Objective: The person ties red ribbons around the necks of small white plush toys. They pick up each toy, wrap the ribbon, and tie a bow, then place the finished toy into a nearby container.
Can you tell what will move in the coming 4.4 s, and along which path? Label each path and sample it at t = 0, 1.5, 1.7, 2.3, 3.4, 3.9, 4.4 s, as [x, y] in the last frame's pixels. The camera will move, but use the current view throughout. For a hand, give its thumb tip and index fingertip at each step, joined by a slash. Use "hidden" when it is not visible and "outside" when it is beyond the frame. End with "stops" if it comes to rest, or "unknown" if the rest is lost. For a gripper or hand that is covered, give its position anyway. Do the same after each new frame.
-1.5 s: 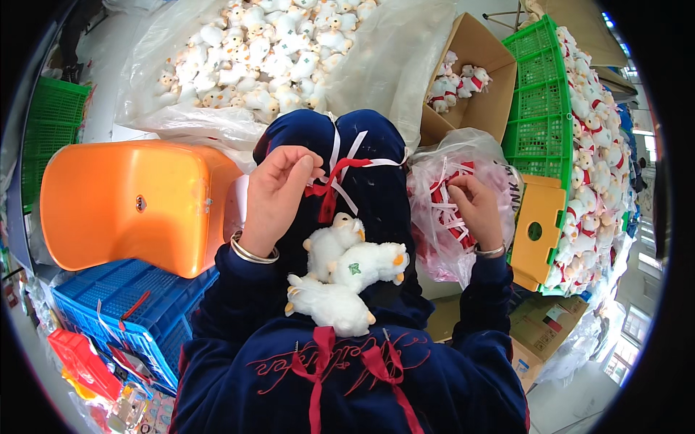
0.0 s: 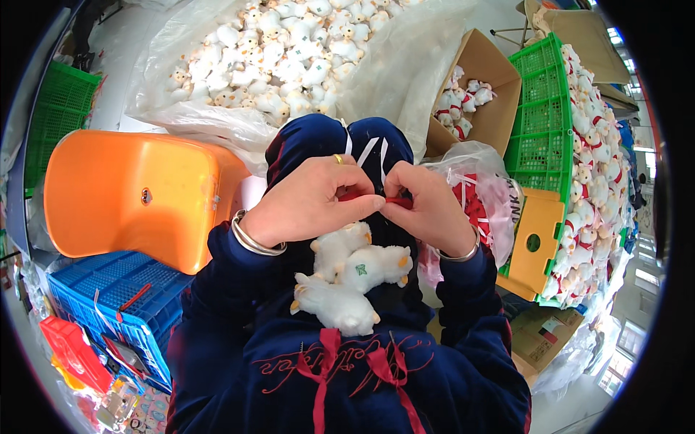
white plush lamb toy: [376, 267] [412, 226] [403, 220] [349, 172] [367, 175] [368, 174] [358, 176]
red ribbon with white ends: [375, 199] [320, 144] [403, 176] [384, 154] [401, 185] [402, 177] [373, 175]
left hand: [372, 204]/[365, 204] [329, 150]/[328, 140] [375, 198]/[387, 187] [360, 197]/[355, 162] [367, 183]/[341, 184] [363, 185]/[355, 186] [355, 179]/[345, 183]
right hand: [381, 204]/[390, 194] [427, 253]/[425, 208] [392, 237]/[410, 201] [427, 176]/[433, 139] [386, 183]/[393, 179] [390, 167]/[395, 166] [369, 176]/[376, 173]

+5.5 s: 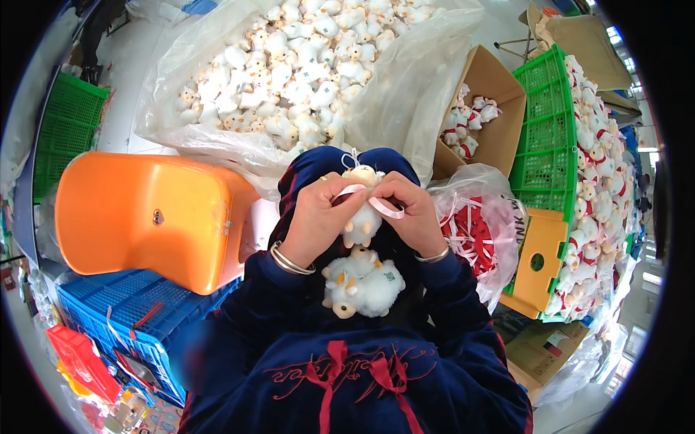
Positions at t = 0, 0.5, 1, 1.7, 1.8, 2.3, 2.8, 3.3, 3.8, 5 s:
red ribbon with white ends: [369, 197] [355, 182] [354, 187] [356, 187] [356, 186] [358, 188] [367, 190] [366, 192] [372, 202] [369, 197]
right hand: [372, 203]/[373, 200] [365, 191]/[361, 186] [379, 180]/[379, 185] [372, 188]/[377, 191] [370, 189]/[377, 191] [373, 182]/[380, 186] [395, 196]/[397, 175] [387, 197]/[391, 219] [395, 216]/[384, 220] [388, 195]/[389, 195]

